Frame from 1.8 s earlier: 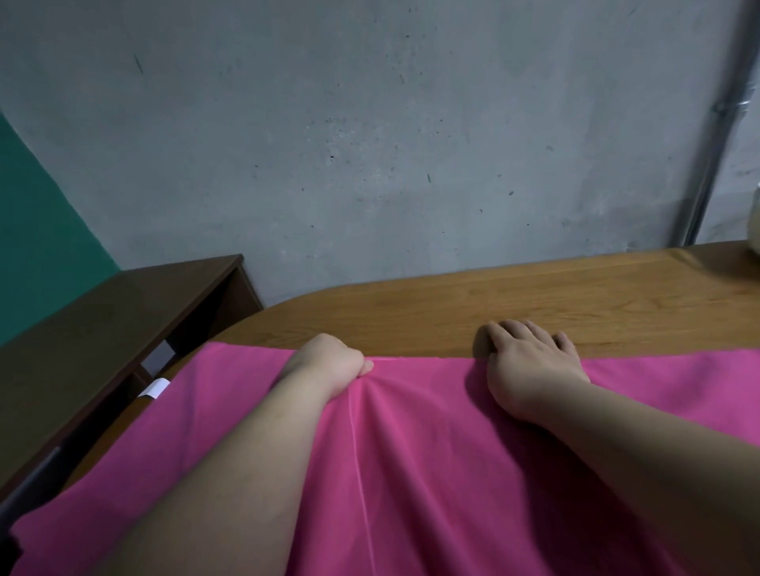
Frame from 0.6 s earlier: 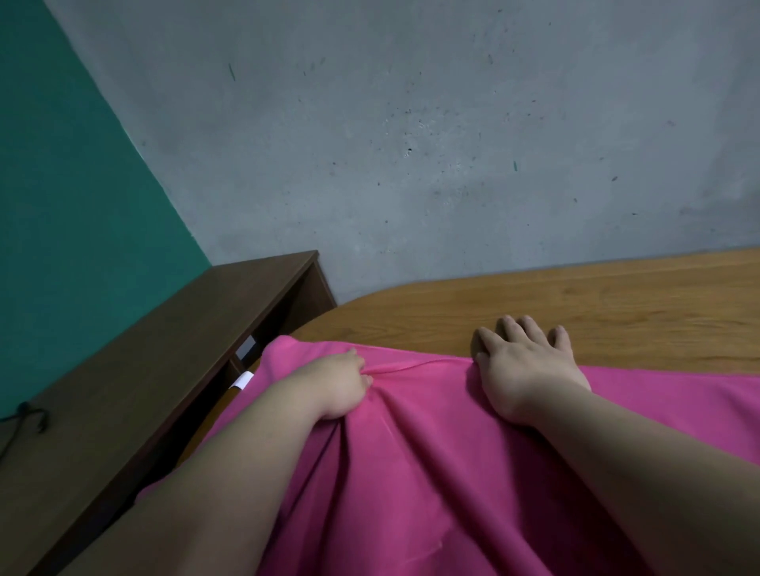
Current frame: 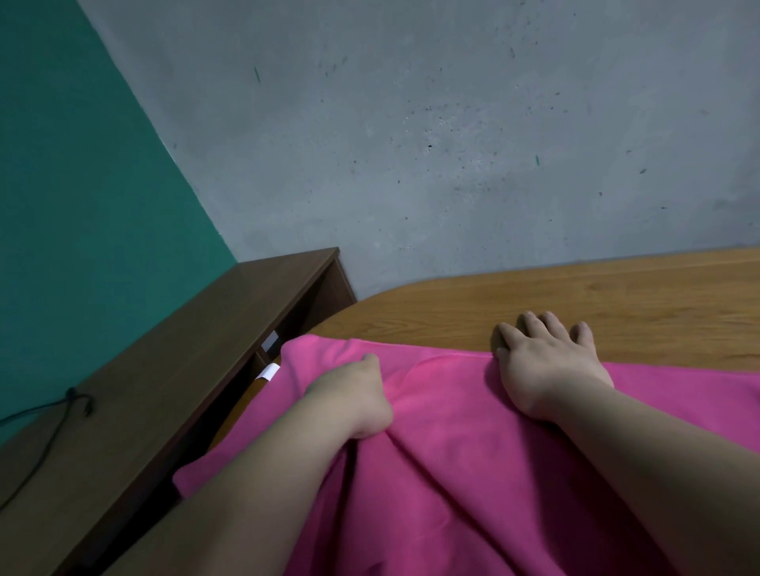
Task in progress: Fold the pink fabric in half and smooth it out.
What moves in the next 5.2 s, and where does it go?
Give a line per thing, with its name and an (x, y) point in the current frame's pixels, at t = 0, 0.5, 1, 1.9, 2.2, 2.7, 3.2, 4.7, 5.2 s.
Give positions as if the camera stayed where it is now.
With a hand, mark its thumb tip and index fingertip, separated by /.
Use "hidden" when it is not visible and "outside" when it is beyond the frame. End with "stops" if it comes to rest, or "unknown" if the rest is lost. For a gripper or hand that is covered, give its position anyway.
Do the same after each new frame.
pink fabric apron: (481, 481) (478, 470) (466, 467) (440, 455) (428, 453) (412, 447) (412, 446) (420, 447) (497, 453)
left hand: (371, 402)/(371, 379) (338, 347)/(345, 348) (346, 345)/(350, 355) (354, 336)/(347, 341) (331, 357)/(334, 352) (281, 322)/(293, 320) (307, 345)/(310, 346) (294, 332)/(285, 336) (420, 336)/(417, 324)
right hand: (503, 342)/(499, 333) (503, 342)/(499, 339) (472, 349)/(487, 343) (399, 335)/(410, 333) (404, 332)/(425, 324) (404, 333)/(423, 327) (403, 333)/(423, 326) (416, 326)/(426, 324) (537, 347)/(542, 341)

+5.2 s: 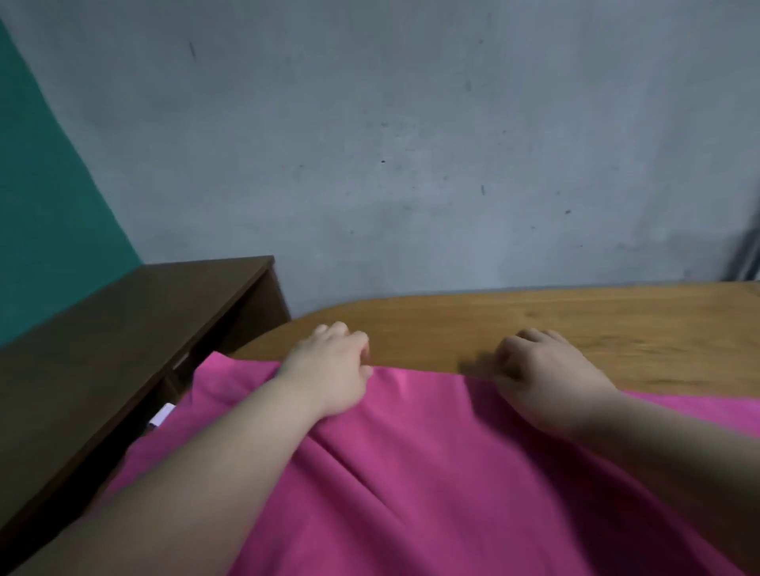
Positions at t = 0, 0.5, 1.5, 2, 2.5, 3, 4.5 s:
pink fabric apron: (451, 487) (509, 493) outside outside (605, 434) (504, 298) (542, 495)
left hand: (371, 360)/(367, 346) (410, 378)/(399, 374) outside outside outside/(454, 531) (379, 326)/(392, 308) outside/(242, 556)
right hand: (492, 373)/(494, 366) (621, 405)/(673, 407) unknown

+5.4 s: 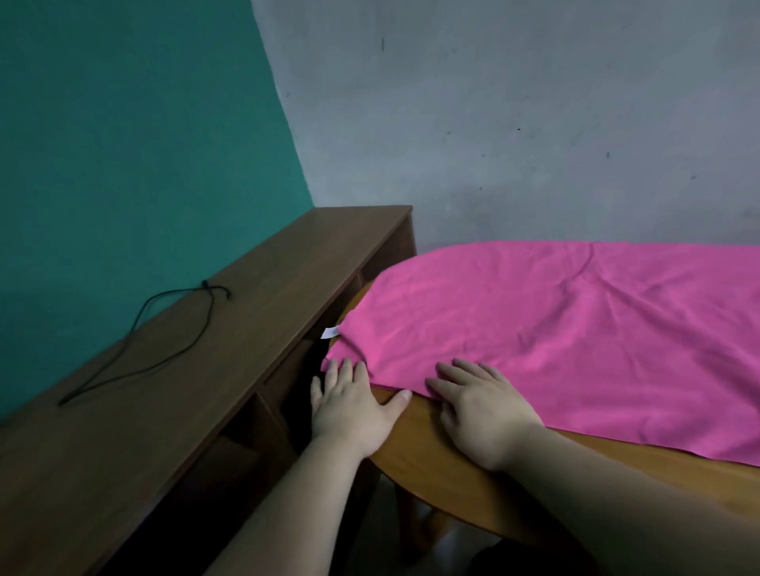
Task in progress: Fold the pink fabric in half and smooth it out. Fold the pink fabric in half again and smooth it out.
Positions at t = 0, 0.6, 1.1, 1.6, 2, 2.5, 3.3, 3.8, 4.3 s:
pink fabric apron: (582, 338) (581, 338) (620, 342) (639, 342) (649, 338) (674, 399) (684, 449) (680, 461) (668, 432)
left hand: (407, 386)/(356, 354) (407, 378)/(371, 345) (490, 378)/(465, 348) (658, 408)/(622, 358) outside outside outside outside outside
right hand: (438, 401)/(425, 371) (437, 403)/(423, 368) (538, 414)/(524, 386) outside outside outside outside outside outside

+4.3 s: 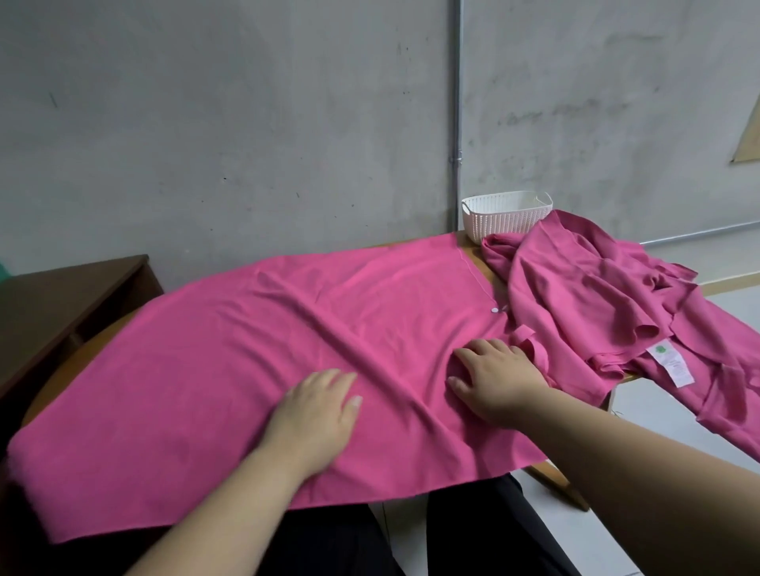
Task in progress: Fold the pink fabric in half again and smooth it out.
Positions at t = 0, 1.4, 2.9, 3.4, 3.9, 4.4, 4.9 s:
pink fabric apron: (297, 362) (387, 331) (410, 310) (414, 312) (415, 294) (406, 307) (387, 305)
left hand: (360, 397)/(354, 367) (423, 288)/(422, 277) (459, 233)/(454, 230) (453, 235)/(452, 236) (449, 234)/(449, 234) (445, 245)/(446, 236) (417, 253)/(412, 239)
right hand: (448, 375)/(457, 357) (495, 288)/(501, 292) unknown

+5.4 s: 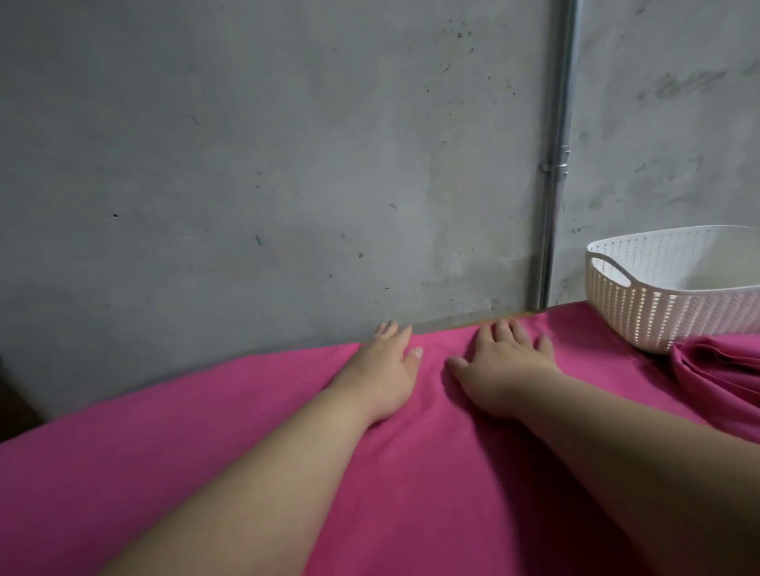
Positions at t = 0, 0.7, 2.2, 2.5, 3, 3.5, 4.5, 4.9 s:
pink fabric apron: (368, 487) outside outside outside (261, 556) (294, 525) outside hidden
left hand: (419, 348)/(404, 321) outside outside (149, 457)/(139, 420) (283, 427)/(257, 385) (298, 414)/(280, 375) outside unknown
right hand: (450, 349)/(485, 325) outside/(233, 479) (137, 480)/(177, 410) (170, 474)/(182, 428) (329, 416)/(337, 366) (455, 360)/(469, 334) outside unknown

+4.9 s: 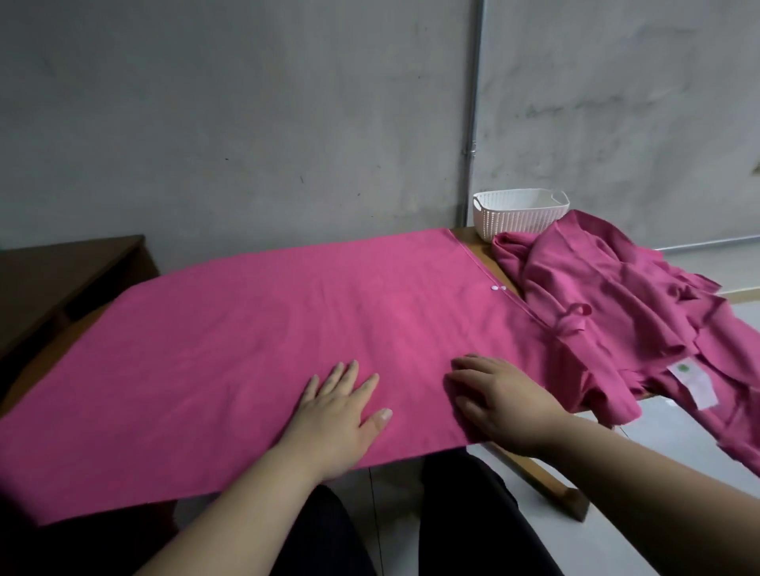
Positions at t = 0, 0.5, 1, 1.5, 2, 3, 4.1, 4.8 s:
pink fabric apron: (297, 354) (295, 355) (290, 354) (329, 318) (353, 306) (355, 345) (349, 346) (323, 355)
left hand: (392, 409)/(376, 367) (352, 453)/(367, 447) (353, 384)/(345, 401) (297, 277)/(307, 273) (335, 262)/(334, 266) (317, 285)/(317, 295) (323, 292)/(323, 295) (296, 308)/(299, 299)
right hand: (457, 398)/(447, 378) (507, 409)/(499, 400) (542, 339)/(554, 354) (486, 243)/(491, 255) (457, 237)/(462, 244) (476, 281)/(481, 290) (466, 270)/(475, 262) (373, 298)/(398, 274)

